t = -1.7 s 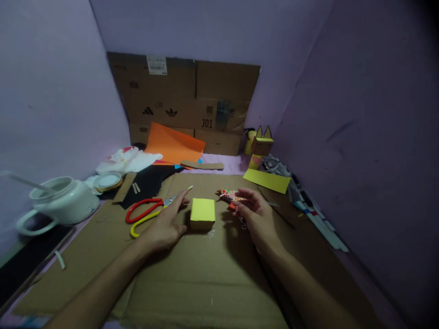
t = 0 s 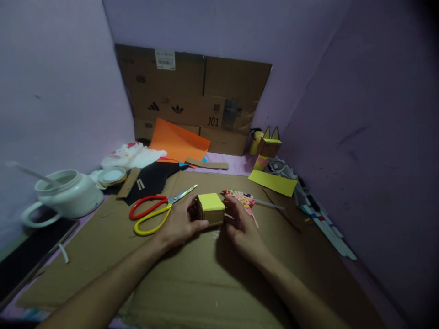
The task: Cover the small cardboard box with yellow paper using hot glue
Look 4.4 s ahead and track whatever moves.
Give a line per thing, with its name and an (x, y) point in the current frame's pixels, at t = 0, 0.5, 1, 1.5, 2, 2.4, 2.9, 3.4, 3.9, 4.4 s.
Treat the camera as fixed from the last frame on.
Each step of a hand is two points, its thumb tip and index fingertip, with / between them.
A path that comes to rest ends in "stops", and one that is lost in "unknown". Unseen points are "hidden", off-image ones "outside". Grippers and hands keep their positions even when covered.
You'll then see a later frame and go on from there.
small cardboard box with yellow top: (211, 209) (212, 213) (213, 215) (213, 213) (212, 218) (213, 218) (215, 214) stops
left hand: (208, 223)/(208, 198) (207, 218)/(210, 204) (209, 223)/(210, 204) (207, 218)/(200, 199) (202, 231)/(207, 208) (206, 233)/(206, 198) (212, 225)/(208, 199) (201, 233)/(204, 196) (207, 222)/(209, 202) (201, 213)/(207, 200)
right hand: (223, 226)/(222, 198) (229, 223)/(223, 202) (219, 221)/(221, 203) (223, 214)/(219, 205) (226, 218)/(219, 199) (230, 232)/(219, 202) (220, 227)/(220, 197) (219, 234)/(220, 196) (217, 222)/(217, 201) (219, 218)/(217, 206)

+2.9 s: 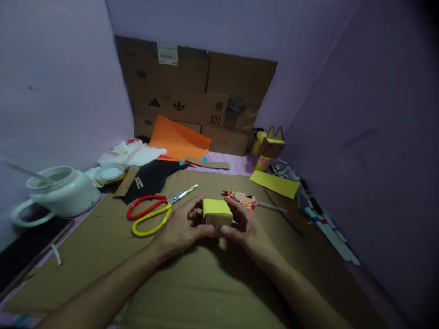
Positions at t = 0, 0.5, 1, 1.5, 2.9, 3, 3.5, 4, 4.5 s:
small cardboard box with yellow top: (217, 216) (214, 215) (215, 213) (216, 216) (232, 210) (217, 221) (214, 218) stops
scissors with red and yellow handles: (170, 201) (170, 201) (170, 201) (170, 201) (170, 203) (170, 203) (178, 203) (174, 202) (181, 200)
left hand: (214, 228)/(209, 199) (202, 235)/(205, 196) (208, 224)/(211, 203) (202, 214)/(208, 201) unknown
right hand: (222, 230)/(222, 199) (220, 236)/(222, 197) (219, 224)/(218, 202) (222, 220)/(219, 207) (235, 223)/(239, 197) (225, 233)/(227, 204) (239, 195)/(237, 193) (211, 169)/(210, 172) (198, 175)/(203, 183)

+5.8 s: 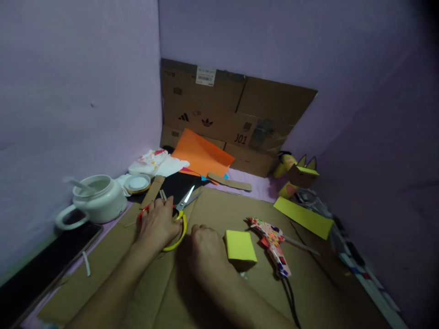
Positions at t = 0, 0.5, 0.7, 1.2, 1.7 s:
scissors with red and yellow handles: (180, 207) (180, 208) (179, 207) (189, 209) (193, 212)
left hand: (179, 217)/(171, 198) (178, 210)/(174, 201) (178, 213)/(175, 202) (179, 225)/(188, 209) (190, 219)/(194, 213)
right hand: (199, 244)/(192, 238) outside unknown

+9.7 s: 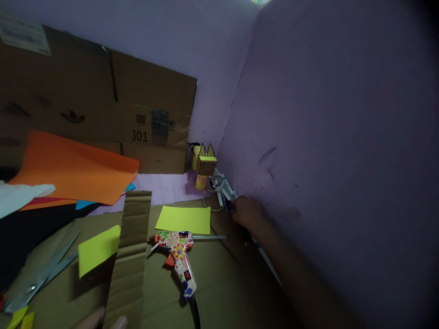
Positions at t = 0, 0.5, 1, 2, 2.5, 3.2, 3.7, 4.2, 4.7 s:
ridged cardboard strip: hidden hidden (132, 264) (139, 254) (154, 257) (153, 261) (152, 262) (160, 260) (162, 255)
blue triangle piece: hidden hidden (230, 211) outside outside outside outside outside outside
right hand: (232, 210)/(234, 207) (231, 207)/(233, 203) (237, 210)/(235, 210) (137, 306)/(151, 258) (127, 328)/(148, 313) outside/(141, 317) outside/(142, 320) outside/(151, 316) (128, 325)/(150, 318)

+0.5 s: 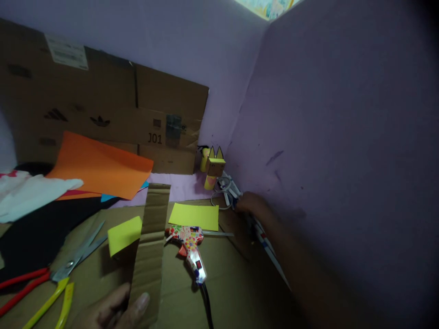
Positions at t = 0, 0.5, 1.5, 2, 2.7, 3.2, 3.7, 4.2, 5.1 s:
ridged cardboard strip: hidden (152, 249) (159, 240) (171, 244) (170, 247) (170, 248) (176, 247) (177, 244) (80, 230)
blue triangle piece: hidden (238, 209) (154, 308) (158, 320) (158, 319) (156, 321) (157, 322) (159, 314) hidden
right hand: (238, 207)/(240, 203) (245, 209)/(244, 209) (162, 279)/(170, 244) (154, 296)/(169, 288) (152, 300)/(163, 290) (152, 300)/(165, 293) (153, 298)/(170, 293) (153, 295)/(169, 295) unknown

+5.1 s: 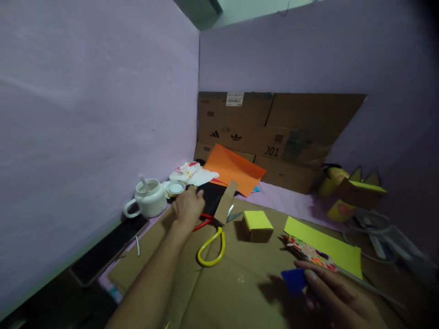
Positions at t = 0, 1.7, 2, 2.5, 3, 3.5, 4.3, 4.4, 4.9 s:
smooth cardboard strip: (190, 190) (299, 261) (295, 261) (296, 254) (298, 255) (298, 256) (299, 256) (297, 255) (306, 257)
left hand: (201, 197)/(196, 197) (278, 278)/(287, 276) (291, 284)/(293, 287) (303, 285)/(296, 286) (311, 296)/(300, 293) (307, 295)/(299, 293) (306, 294)/(298, 294) (305, 293)/(297, 294) (300, 275)/(301, 299)

